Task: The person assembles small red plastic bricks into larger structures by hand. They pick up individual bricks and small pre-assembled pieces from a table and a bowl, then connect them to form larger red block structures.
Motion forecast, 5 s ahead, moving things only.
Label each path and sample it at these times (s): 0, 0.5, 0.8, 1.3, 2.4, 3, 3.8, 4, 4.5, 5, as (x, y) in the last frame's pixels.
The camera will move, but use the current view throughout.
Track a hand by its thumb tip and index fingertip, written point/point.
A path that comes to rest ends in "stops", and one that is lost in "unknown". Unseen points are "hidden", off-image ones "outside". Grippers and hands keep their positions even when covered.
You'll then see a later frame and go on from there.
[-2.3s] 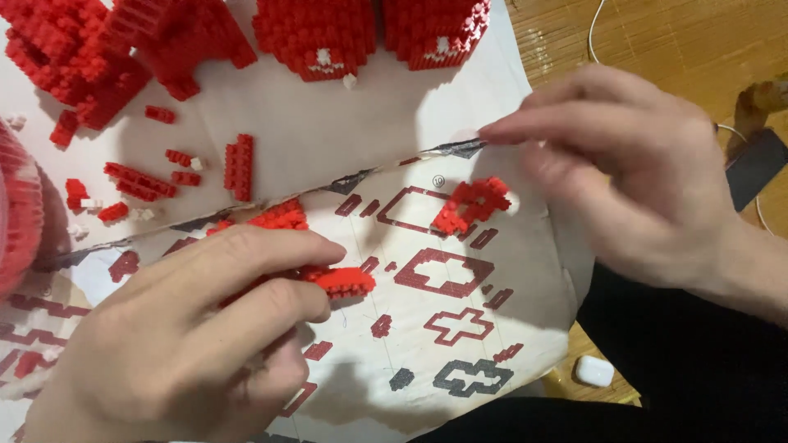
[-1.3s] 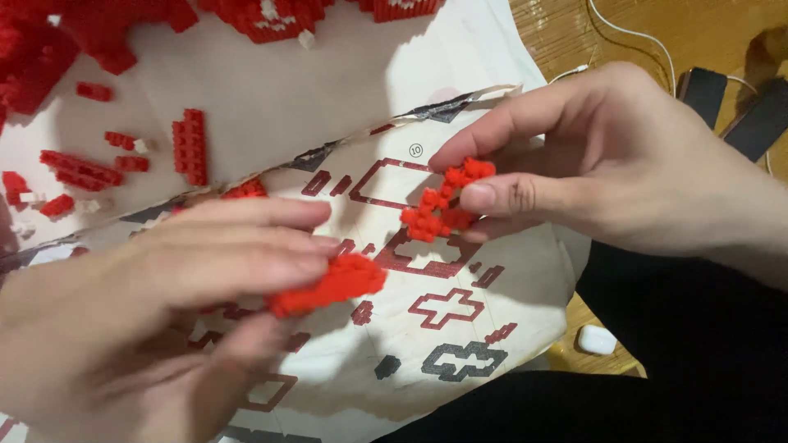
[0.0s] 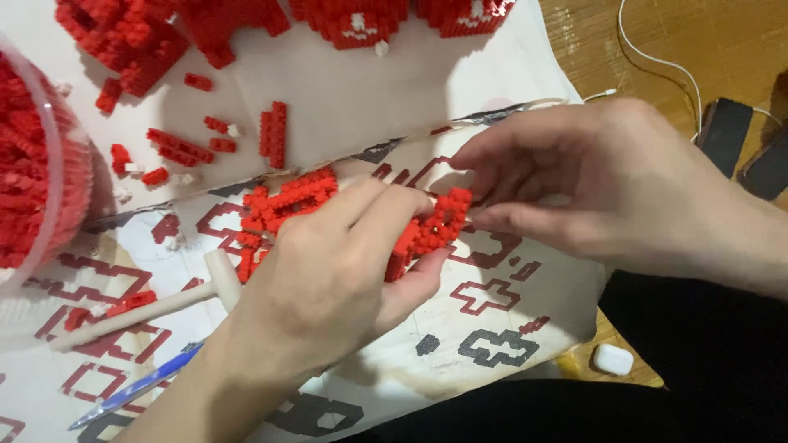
thick red brick assembly: (401, 252) (345, 232) (348, 241) (360, 221) (404, 263) (438, 246) (425, 260) (421, 267) (412, 307) (202, 442)
flat red brick frame with two holes: (443, 221) (453, 209) (463, 220) (489, 126) (515, 73) (516, 66) (510, 65) (507, 63) (504, 58) (475, 122)
left hand: (440, 247)/(427, 208) (421, 236)/(423, 213) (432, 248)/(417, 216) (423, 275)/(414, 238) (430, 289)/(433, 214) (451, 301)/(463, 197) (396, 231)/(452, 195) (411, 284)/(433, 208) (417, 349)/(439, 284) (200, 431)/outside
right hand: (483, 234)/(453, 172) (491, 214)/(455, 178) (498, 250)/(456, 191) (499, 163)/(474, 69) (521, 102)/(517, 57) (524, 99)/(519, 22) (512, 106)/(511, 7) (508, 103)/(509, 2) (505, 97)/outside (483, 166)/(476, 33)

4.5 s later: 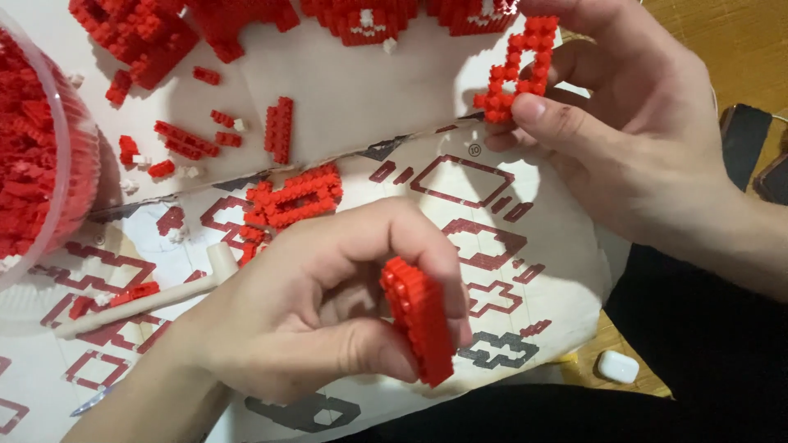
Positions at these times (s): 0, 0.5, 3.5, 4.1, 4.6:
thick red brick assembly: (419, 320) outside (469, 247) (407, 302) (378, 333)
flat red brick frame with two holes: (518, 70) (488, 135) (568, 52) (557, 59) (553, 57)
left hand: (423, 364)/(447, 298) outside (445, 263)/(499, 202) (343, 247)/(380, 300) (392, 318)/(402, 336)
right hand: (518, 109)/(520, 11) (495, 179)/(492, 47) (561, 91)/outside (551, 91)/outside (550, 94)/outside

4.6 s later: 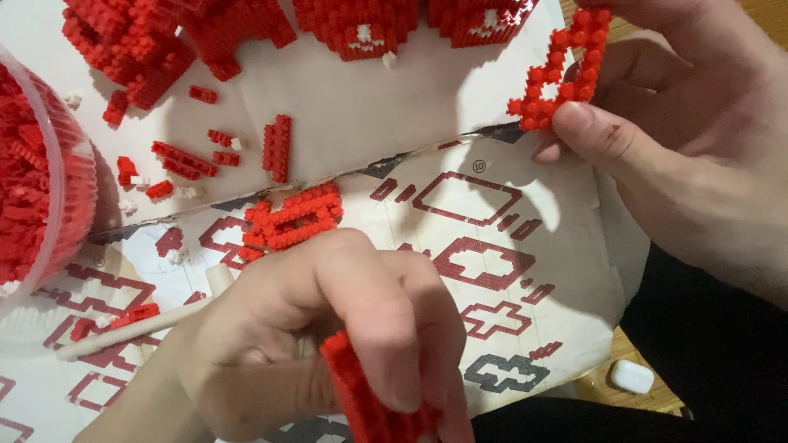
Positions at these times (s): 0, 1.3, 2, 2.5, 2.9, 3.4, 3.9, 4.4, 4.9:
thick red brick assembly: (367, 396) (431, 324) (433, 343) (430, 363) (448, 338) (445, 245) (437, 230) (418, 226) (423, 209)
flat red brick frame with two holes: (560, 71) (565, 76) (561, 74) (558, 78) (502, 171) (490, 198) (480, 178) (470, 160) (463, 166)
left hand: (384, 374)/(392, 403) (428, 310)/(475, 273) (437, 330)/(477, 274) (426, 370)/(465, 283) (440, 352)/(453, 275) (436, 271)/(441, 186) (430, 243)/(431, 169) (399, 245)/(409, 181) (406, 225)/(414, 163)
right hand: (558, 111)/outside (562, 122)/(583, 4) (558, 118)/outside (556, 126)/(569, 1) (520, 221)/(509, 93) (506, 258)/(468, 141) (495, 248)/(458, 136) (490, 249)/(456, 130) (477, 245)/(446, 128)

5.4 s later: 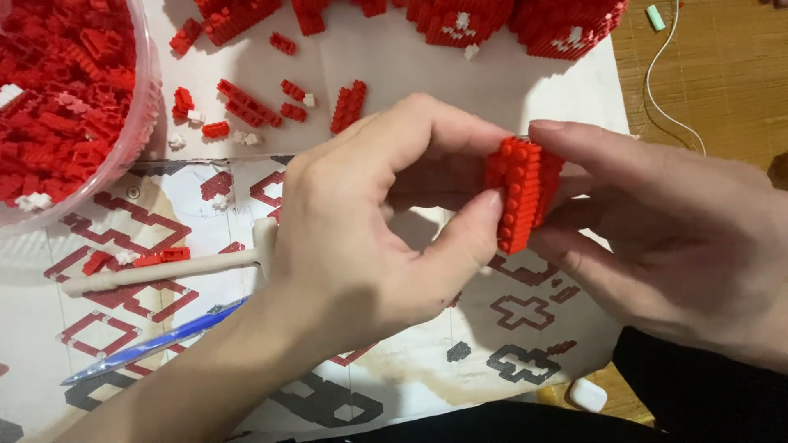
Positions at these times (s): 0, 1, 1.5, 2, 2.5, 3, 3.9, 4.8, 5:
thick red brick assembly: (517, 193) (526, 188) (549, 208) (553, 182) (542, 196) (536, 183) (538, 157) (575, 239) (574, 272)
flat red brick frame with two holes: (549, 178) (555, 184) (601, 208) (590, 148) (577, 170) (645, 149) (671, 172) (690, 275) (679, 294)
red brick frame with a long slot: (312, 184) (312, 184) (312, 184) hidden hidden hidden (421, 204) (490, 240) (499, 234)
left hand: (494, 203)/(508, 158) (526, 221)/(527, 150) (540, 245)/(543, 172) (507, 200)/(543, 123) (495, 196)/(538, 135) (529, 233)/(556, 110) (374, 244)/(383, 206) (495, 434)/(440, 282) (516, 434)/(420, 281)
right hand: (544, 245)/(543, 130) (541, 226)/(545, 130) (588, 231)/(594, 149) (569, 222)/(567, 109) (553, 231)/(587, 135) (615, 178)/(678, 129) (541, 181)/(569, 115) (552, 286)/(556, 209) (555, 331)/(584, 228)

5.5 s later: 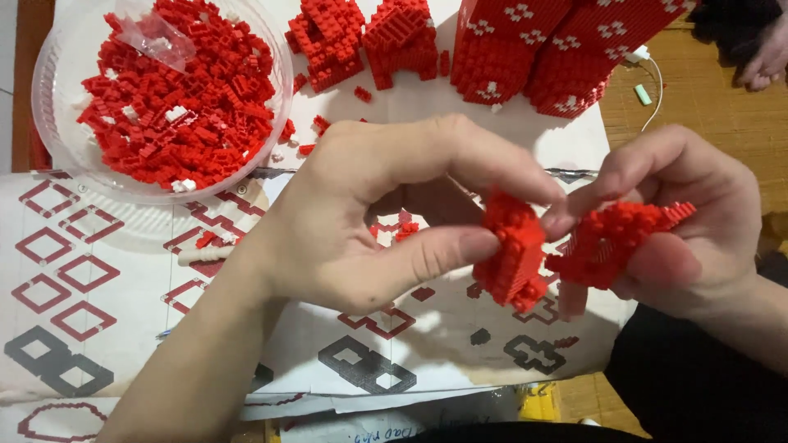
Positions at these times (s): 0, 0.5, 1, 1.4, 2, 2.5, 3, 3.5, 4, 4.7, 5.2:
thick red brick assembly: (606, 244) (599, 247) (585, 256) (576, 250) (566, 243) (587, 206) (584, 215) (585, 193) (587, 214) (592, 270) (635, 244)
flat red brick frame with two holes: (672, 215) (647, 251) (626, 261) (595, 256) (644, 252) (661, 228) (689, 225) (674, 173) (686, 191) (720, 298) (726, 253)
red brick frame with a long slot: (511, 252) (531, 258) (511, 272) (473, 244) (455, 223) (487, 236) (487, 234) (509, 145) (517, 209) (525, 250) (543, 238)
left hand: (502, 240)/(544, 186) (534, 298)/(577, 217) (483, 290)/(520, 253) (468, 273)/(507, 204) (437, 234)/(477, 209) (453, 232)/(495, 172) (474, 246)/(497, 171) (502, 214)/(498, 186) (510, 205)/(537, 134) (526, 224)/(524, 220) (548, 259)/(536, 219)
right hand: (653, 263)/(600, 189) (548, 292)/(580, 194) (527, 273)/(551, 246) (520, 235)/(525, 249) (535, 283)/(549, 240) (602, 275)/(606, 259) (582, 241)/(639, 213) (594, 233)/(602, 147) (572, 247)/(590, 179) (614, 291)/(605, 260) (590, 274)/(602, 215)

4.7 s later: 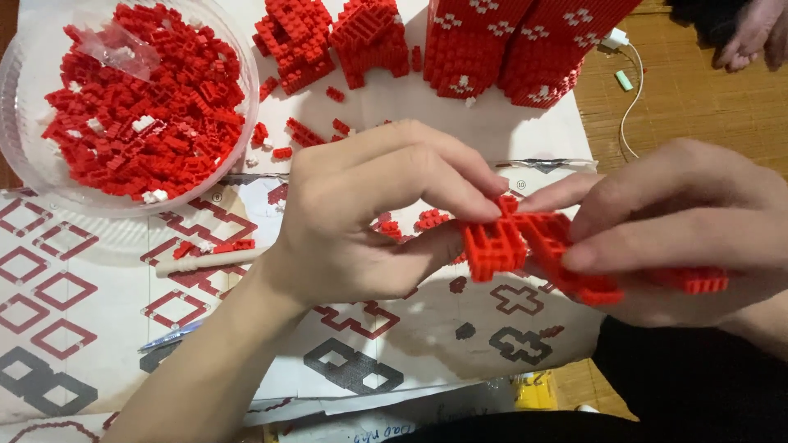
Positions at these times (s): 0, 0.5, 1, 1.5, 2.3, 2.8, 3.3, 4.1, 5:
thick red brick assembly: (566, 258) (609, 230) (596, 254) (607, 253) (592, 223) (557, 225) (561, 246) hidden (595, 199)
flat red brick frame with two holes: (689, 279) (696, 234) (677, 235) (677, 265) (655, 241) (604, 249) (589, 272) (587, 263) (641, 227)
red brick frame with a long slot: (492, 242) (508, 230) (513, 206) (527, 235) (510, 215) (487, 217) (500, 230) (497, 219) (509, 193)
left hand: (497, 216)/(491, 212) (517, 250)/(503, 211) (500, 228)/(524, 182) (522, 262)/(528, 203) (486, 226)/(496, 181) (464, 234)/(466, 194) (479, 237)/(483, 209) (479, 213)/(482, 193) (489, 205)/(504, 159)
right hand: (589, 278)/(578, 248) (567, 262)/(576, 203) (552, 261)/(593, 225) (535, 284)/(542, 215) (508, 246)/(540, 177) (496, 238)/(506, 191) (517, 251)/(528, 203) (518, 239)/(520, 194) (527, 218)/(547, 159)

